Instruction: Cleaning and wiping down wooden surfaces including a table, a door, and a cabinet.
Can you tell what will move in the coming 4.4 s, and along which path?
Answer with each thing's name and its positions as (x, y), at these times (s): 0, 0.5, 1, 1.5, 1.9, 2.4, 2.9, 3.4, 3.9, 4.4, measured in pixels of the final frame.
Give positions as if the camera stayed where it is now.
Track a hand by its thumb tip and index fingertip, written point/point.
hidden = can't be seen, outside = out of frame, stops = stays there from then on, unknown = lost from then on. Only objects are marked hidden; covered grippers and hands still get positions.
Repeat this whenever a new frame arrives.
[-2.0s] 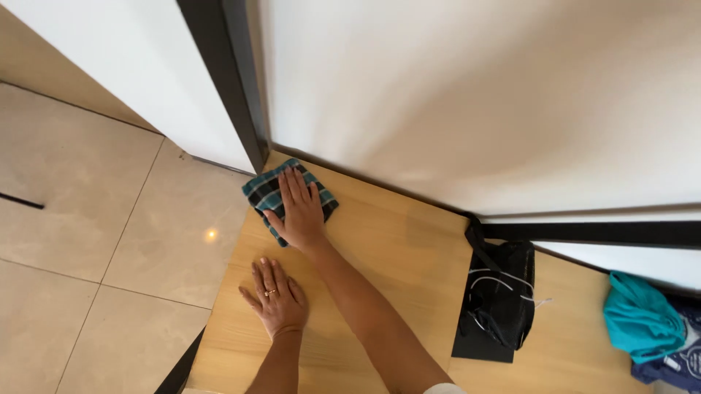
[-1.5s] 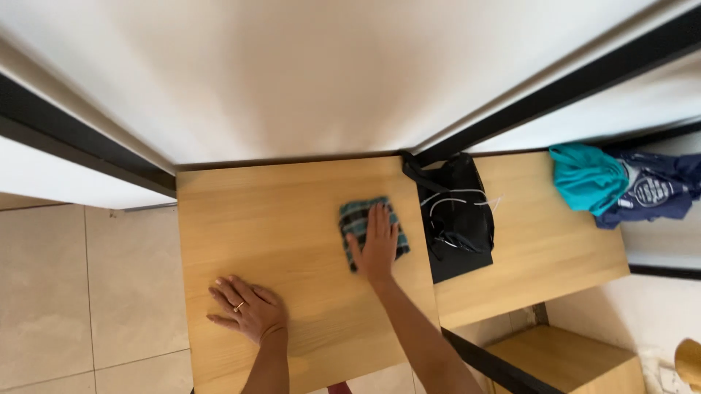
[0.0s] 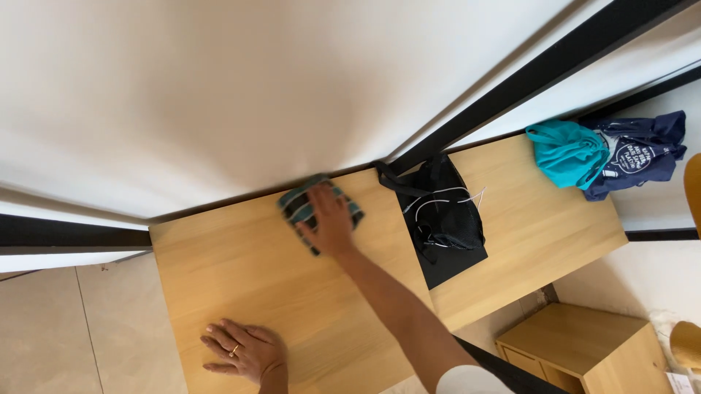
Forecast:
teal and black plaid cloth: (320, 212) (357, 262) (344, 314) (339, 279) (404, 294) (382, 251) (257, 236) (373, 323) (351, 342) outside
left hand: (247, 326)/(220, 320) (250, 321)/(219, 316) (247, 321)/(217, 315) (251, 319)/(220, 312) (247, 319)/(218, 313) (243, 316)/(215, 310) (246, 320)/(217, 313) (245, 316)/(216, 311) (280, 385)/(268, 365) outside
right hand: (299, 222)/(311, 189) (335, 274)/(350, 239) (321, 330)/(334, 291) (321, 284)/(342, 254) (376, 289)/(401, 266) (356, 249)/(379, 224) (237, 256)/(246, 214) (350, 327)/(367, 290) (318, 352)/(351, 309) outside

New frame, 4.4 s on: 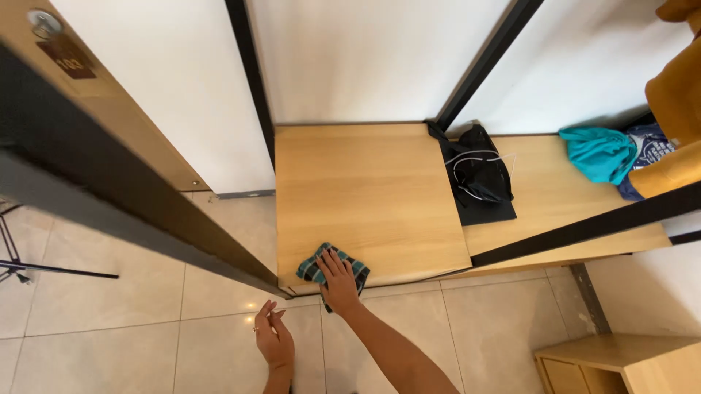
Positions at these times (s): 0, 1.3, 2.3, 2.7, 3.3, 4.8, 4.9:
teal and black plaid cloth: (333, 273) (41, 69) outside outside outside outside outside
left hand: (273, 314)/(270, 302) (45, 94)/(51, 92) outside outside outside outside outside
right hand: (319, 283)/(318, 258) (42, 55)/(50, 68) outside outside outside outside outside

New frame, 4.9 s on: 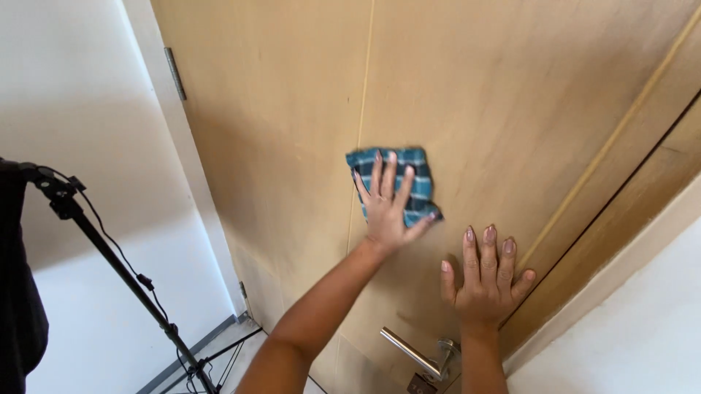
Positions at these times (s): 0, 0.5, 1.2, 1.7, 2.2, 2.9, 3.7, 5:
teal and black plaid cloth: (393, 186) (356, 248) (272, 160) (256, 87) (215, 173) (208, 152) (241, 178) (356, 184)
left hand: (435, 214)/(410, 166) (382, 259)/(359, 233) (284, 152)/(255, 144) (290, 104)/(268, 66) (219, 160)/(203, 159) (211, 143)/(194, 139) (262, 181)/(245, 162) (365, 220)/(378, 193)
right hand: (450, 259)/(473, 232) (452, 261)/(470, 234) (435, 251)/(465, 230) (375, 229)/(398, 207) (372, 223)/(396, 199) (378, 227)/(402, 205) (377, 230)/(402, 207) (407, 261)/(445, 237)

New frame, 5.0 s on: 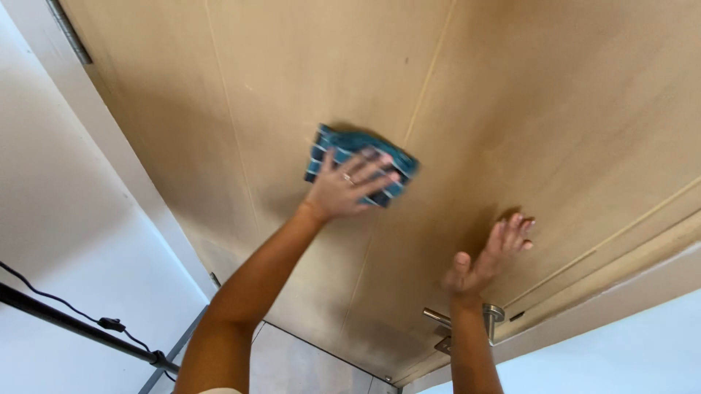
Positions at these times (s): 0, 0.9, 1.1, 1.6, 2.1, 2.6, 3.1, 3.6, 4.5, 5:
teal and black plaid cloth: (359, 165) (339, 76) (431, 200) (497, 266) (592, 172) (596, 233) (552, 250) (506, 136) (432, 225) (448, 148)
left hand: (376, 204)/(392, 173) (397, 90)/(370, 42) (455, 233)/(470, 203) (405, 275)/(474, 271) (325, 217)/(331, 186) (364, 224)/(353, 199) (369, 231)/(360, 208) (335, 227)/(328, 204) (327, 233)/(323, 211) (325, 240)/(314, 213)
right hand: (460, 254)/(498, 219) (509, 290)/(530, 256) (500, 280)/(524, 242) (463, 272)/(537, 259) (511, 161)/(577, 123) (527, 214)/(605, 201) (493, 234)/(557, 222) (429, 155)/(469, 102) (394, 240)/(412, 204) (393, 147)/(434, 108)

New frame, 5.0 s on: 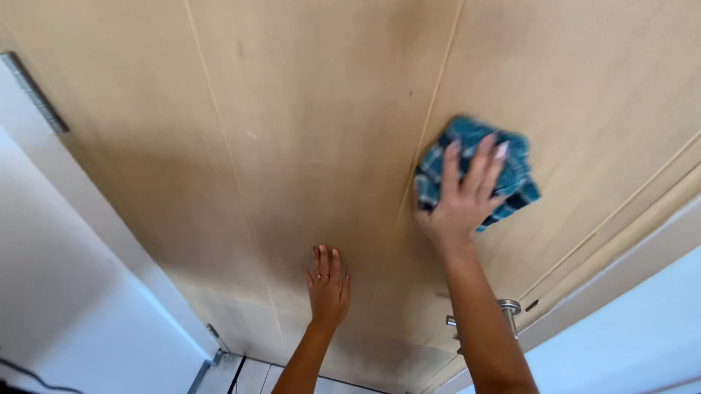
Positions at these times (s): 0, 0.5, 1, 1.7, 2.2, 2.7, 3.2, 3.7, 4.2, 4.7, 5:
teal and black plaid cloth: (473, 175) (368, 290) (356, 328) (373, 139) (344, 234) (244, 207) (166, 161) (202, 220) (208, 102) (404, 202) (465, 130)
left hand: (347, 273)/(333, 248) (353, 304)/(355, 279) (322, 337)/(334, 301) (408, 171)/(408, 130) (387, 231)/(352, 205) (239, 185)/(199, 186) (179, 145)/(135, 131) (191, 207)/(167, 214) (236, 81)/(174, 59) (436, 235)/(447, 196) (516, 168)/(527, 108)
right hand: (417, 179)/(456, 140) (370, 315)/(354, 284) (456, 302)/(441, 289) (446, 324)/(448, 321) (439, 318)/(446, 323) (451, 244)/(460, 220) (421, 236)/(451, 207) (424, 239)/(454, 208) (443, 247)/(465, 215) (497, 269)/(524, 238) (528, 292)/(560, 260)

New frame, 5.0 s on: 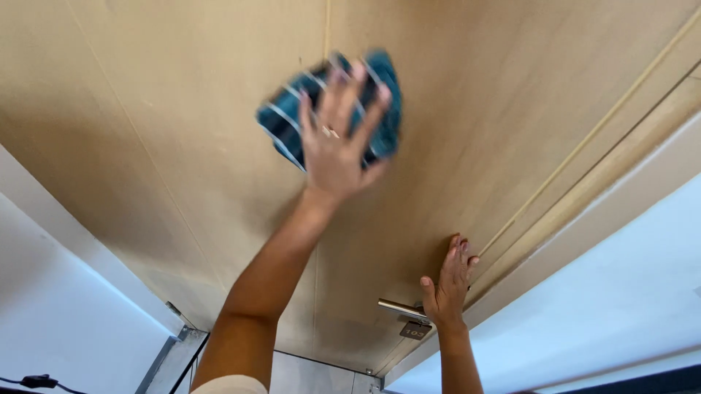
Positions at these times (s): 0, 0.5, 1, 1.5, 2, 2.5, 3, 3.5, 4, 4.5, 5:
teal and black plaid cloth: (332, 113) (312, 72) (401, 237) (472, 186) (431, 224) (363, 157) (387, 259) (365, 219) (411, 222) (318, 213) (437, 222)
left hand: (395, 152)/(385, 89) (376, 88)/(357, 35) (401, 257)/(441, 251) (495, 230)/(541, 187) (450, 258)/(482, 228) (411, 183)/(409, 146) (364, 251)/(408, 236) (264, 235)/(258, 205) (264, 244)/(247, 225) (268, 248)/(253, 230) (272, 250)/(261, 231)
right hand: (424, 276)/(455, 245) (436, 285)/(462, 251) (444, 286)/(428, 280) (424, 287)/(414, 285) (418, 289)/(410, 281) (411, 283)/(408, 279) (391, 256)/(425, 237) (328, 225)/(332, 195) (372, 234)/(413, 213) (288, 235)/(284, 208) (379, 224)/(439, 212)

